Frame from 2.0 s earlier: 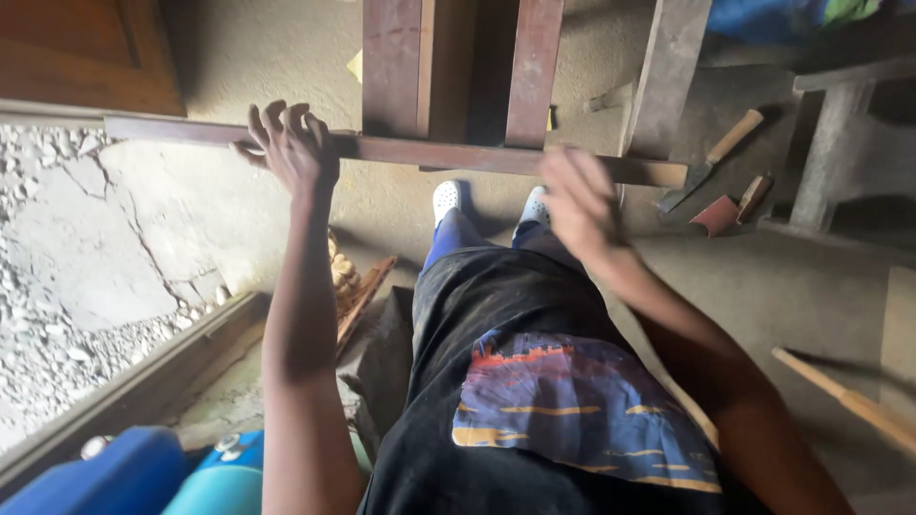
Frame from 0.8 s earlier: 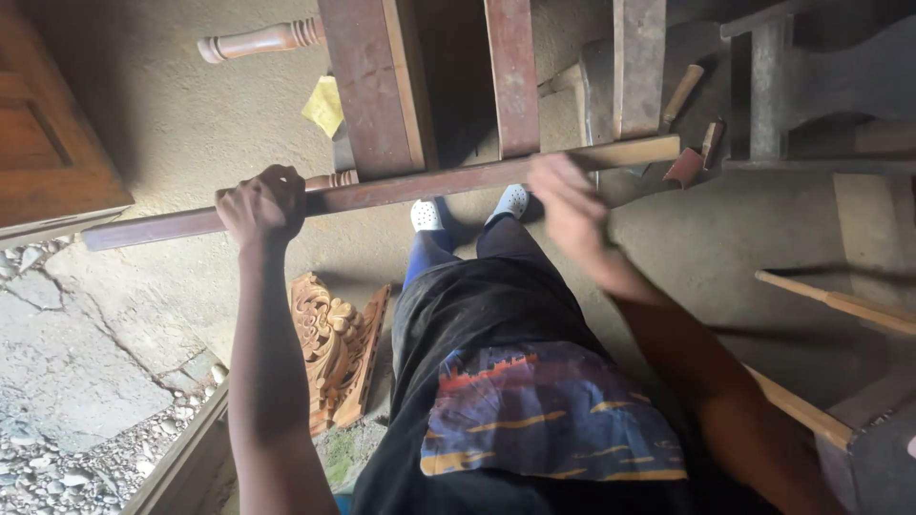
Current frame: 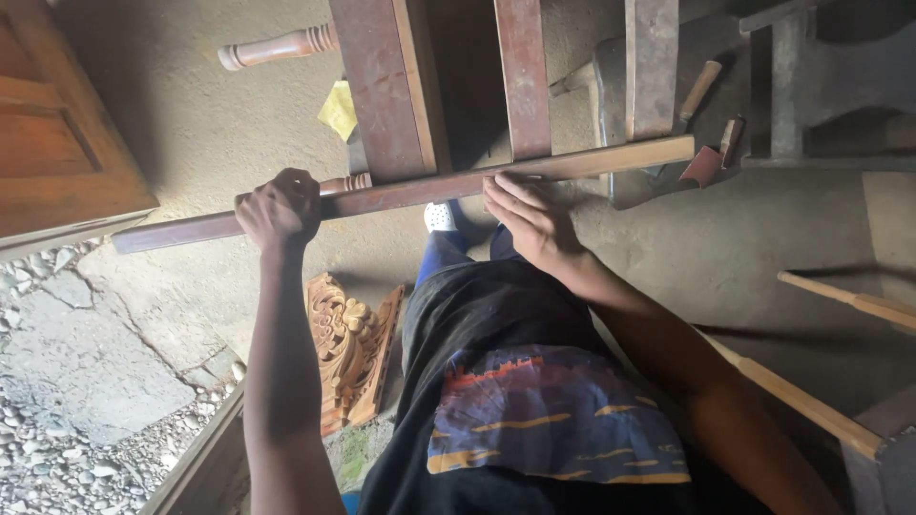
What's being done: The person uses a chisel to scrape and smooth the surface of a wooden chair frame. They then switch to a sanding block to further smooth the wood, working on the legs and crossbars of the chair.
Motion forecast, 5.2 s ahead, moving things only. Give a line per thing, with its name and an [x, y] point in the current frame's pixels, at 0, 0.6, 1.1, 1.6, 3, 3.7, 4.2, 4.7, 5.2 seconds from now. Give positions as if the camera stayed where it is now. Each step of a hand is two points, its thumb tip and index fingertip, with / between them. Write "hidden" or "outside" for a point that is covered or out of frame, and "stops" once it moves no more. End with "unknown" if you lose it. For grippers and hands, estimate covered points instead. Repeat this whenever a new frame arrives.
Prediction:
small folded piece of reddish sandpaper: [507, 182] [599, 161] [553, 178] [481, 187] [548, 177] [542, 171] [552, 173] [518, 178] [522, 177]
right hand: [527, 193]/[520, 194] [570, 190]/[557, 187] [509, 200]/[499, 201] [499, 203]/[489, 206] [517, 196]/[512, 199] [521, 193]/[512, 194] [532, 193]/[517, 195] [501, 193]/[491, 194] [516, 191]/[506, 190]

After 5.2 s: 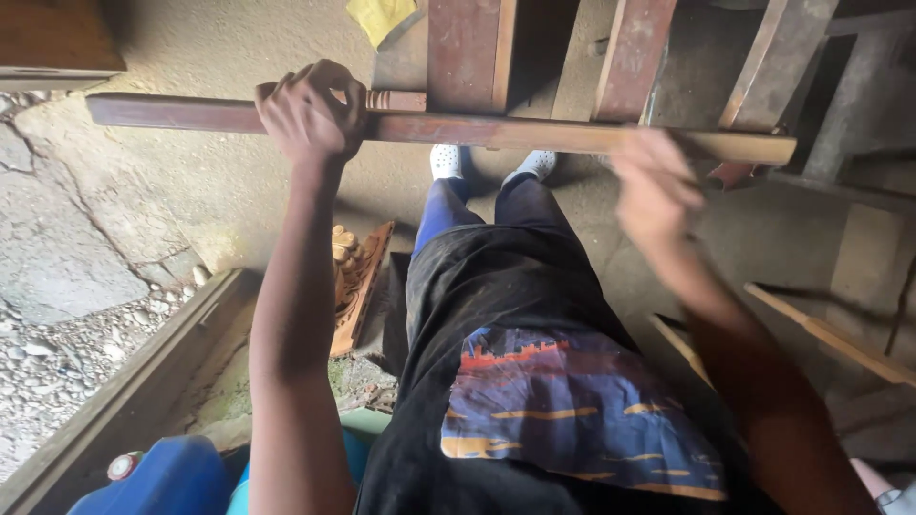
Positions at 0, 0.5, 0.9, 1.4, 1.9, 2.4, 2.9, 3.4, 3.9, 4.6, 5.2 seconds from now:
small folded piece of reddish sandpaper: [640, 142] [576, 131] [595, 136] [571, 135] [642, 153] [729, 158] [623, 139] [531, 129] [537, 132] [758, 138] [641, 153]
right hand: [629, 158]/[610, 153] [595, 151]/[581, 151] [592, 159]/[582, 155] [588, 159]/[563, 160] [605, 169]/[589, 172] [669, 170]/[659, 166] [603, 164]/[594, 161] [542, 159]/[541, 145] [556, 157]/[542, 158] [697, 163]/[678, 165] [618, 164]/[596, 165]

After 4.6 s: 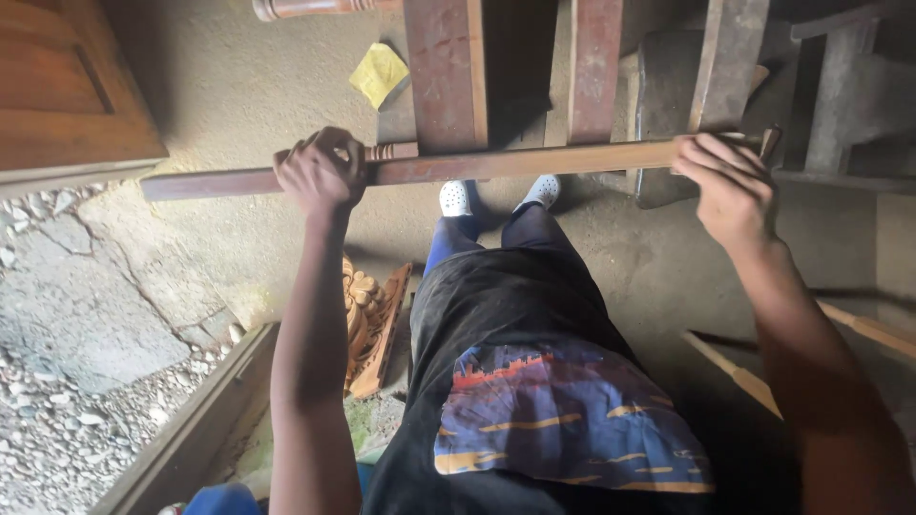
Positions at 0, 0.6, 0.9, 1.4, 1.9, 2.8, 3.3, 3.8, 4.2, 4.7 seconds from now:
small folded piece of reddish sandpaper: [704, 143] [604, 168] [631, 162] [605, 164] [610, 162] [750, 143] [758, 146] [810, 161] [843, 164] outside
left hand: [349, 143]/[352, 148] [350, 146]/[353, 149] [348, 146]/[352, 150] [350, 145]/[354, 151] [350, 147]/[353, 154] [357, 142]/[358, 149] [361, 143]/[363, 147] [357, 145]/[365, 146] [406, 153]/[411, 131] [688, 204]/[718, 175]
right hand: [658, 171]/[640, 175] [587, 181]/[567, 183] [611, 185]/[593, 186] [588, 189]/[567, 187] [571, 183]/[554, 186] [690, 168]/[680, 166] [699, 169]/[687, 163] [756, 166]/[733, 166] [807, 172]/[795, 159] outside

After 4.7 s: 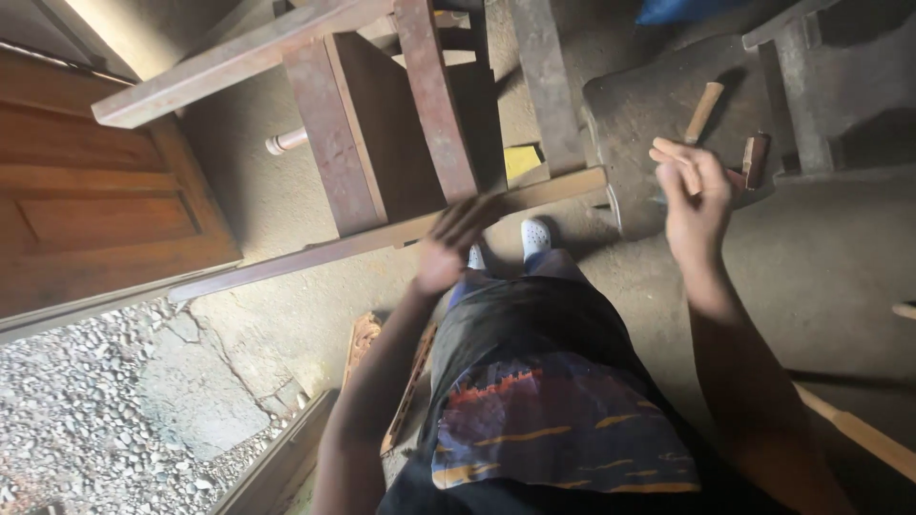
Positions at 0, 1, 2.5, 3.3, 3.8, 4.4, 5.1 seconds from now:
small folded piece of reddish sandpaper: [673, 154] [511, 200] [509, 199] [508, 199] [461, 214] [563, 188] [487, 204]
left hand: [485, 245]/[500, 218] [538, 223]/[547, 207] [530, 227]/[525, 221] [513, 226]/[533, 202] [483, 251]/[501, 218] [547, 224]/[558, 198] [494, 241]/[494, 230]
right hand: [652, 166]/[652, 153] [685, 131]/[599, 125] [677, 138]/[595, 125] [668, 136]/[591, 126] [661, 133]/[584, 126] [654, 137]/[580, 133] [647, 130]/[572, 129]

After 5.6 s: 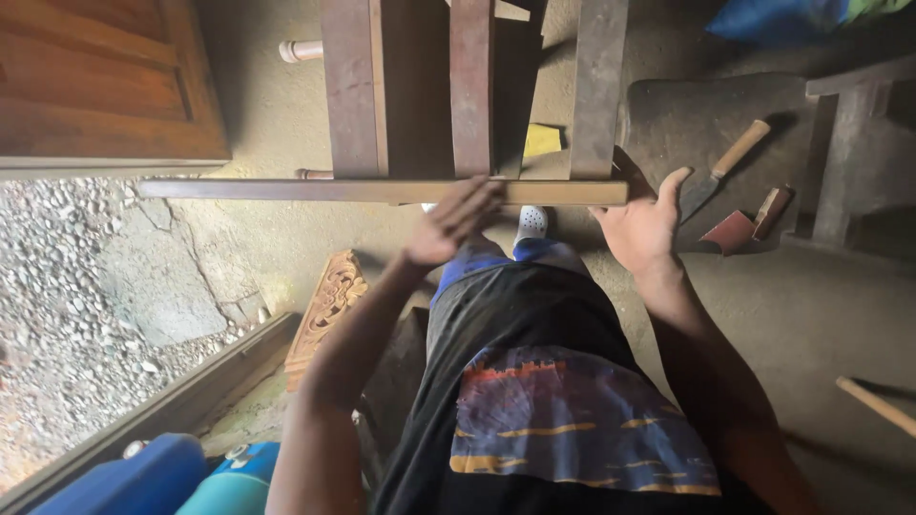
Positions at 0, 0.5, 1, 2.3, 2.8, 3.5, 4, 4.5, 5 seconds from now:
small folded piece of reddish sandpaper: [487, 189] [492, 201] [562, 201] [444, 195] [497, 200] [541, 201] [554, 201] [475, 224] [431, 206]
left hand: [505, 246]/[515, 214] [510, 236]/[522, 222] [544, 228]/[552, 215] [472, 233]/[483, 213] [504, 238]/[506, 230] [518, 228]/[533, 216] [527, 236]/[544, 214] [465, 222]/[470, 214] [227, 160]/[225, 157]
right hand: [691, 170]/[610, 140] [694, 175]/[613, 143] [690, 182]/[615, 150] [693, 179]/[615, 143] [700, 180]/[618, 145] [699, 177]/[612, 148] [692, 199]/[628, 177] [495, 241]/[523, 200] [437, 219]/[424, 202]

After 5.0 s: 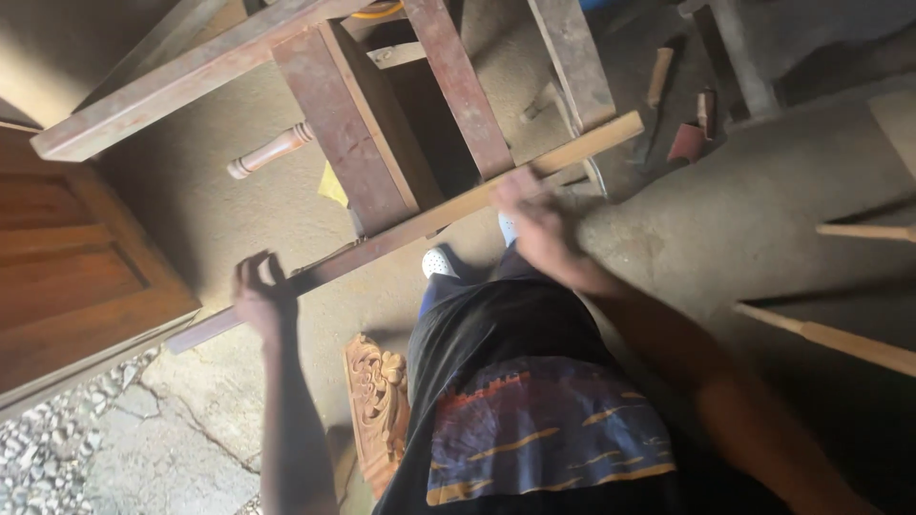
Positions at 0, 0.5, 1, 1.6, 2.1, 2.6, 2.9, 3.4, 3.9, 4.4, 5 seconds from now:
small folded piece of reddish sandpaper: [518, 186] [494, 209] [569, 172] [609, 146] [560, 167] [511, 197] [541, 177] [544, 172] [543, 166] [594, 148] [475, 204]
left hand: [280, 257]/[277, 256] [277, 256]/[282, 289] [276, 259]/[286, 293] [276, 262]/[278, 287] [263, 267]/[270, 292] [264, 265]/[270, 293] [265, 267]/[269, 296] [262, 268]/[269, 292] [263, 267]/[268, 296] [267, 266]/[272, 292] [271, 264]/[276, 292]
right hand: [525, 197]/[514, 184] [518, 204]/[502, 198] [554, 191]/[542, 181] [557, 175]/[560, 159] [520, 192]/[518, 189] [488, 210]/[481, 212] [519, 203]/[515, 197] [519, 204]/[509, 194] [512, 198]/[509, 189] [545, 186]/[539, 175] [490, 223]/[480, 213]

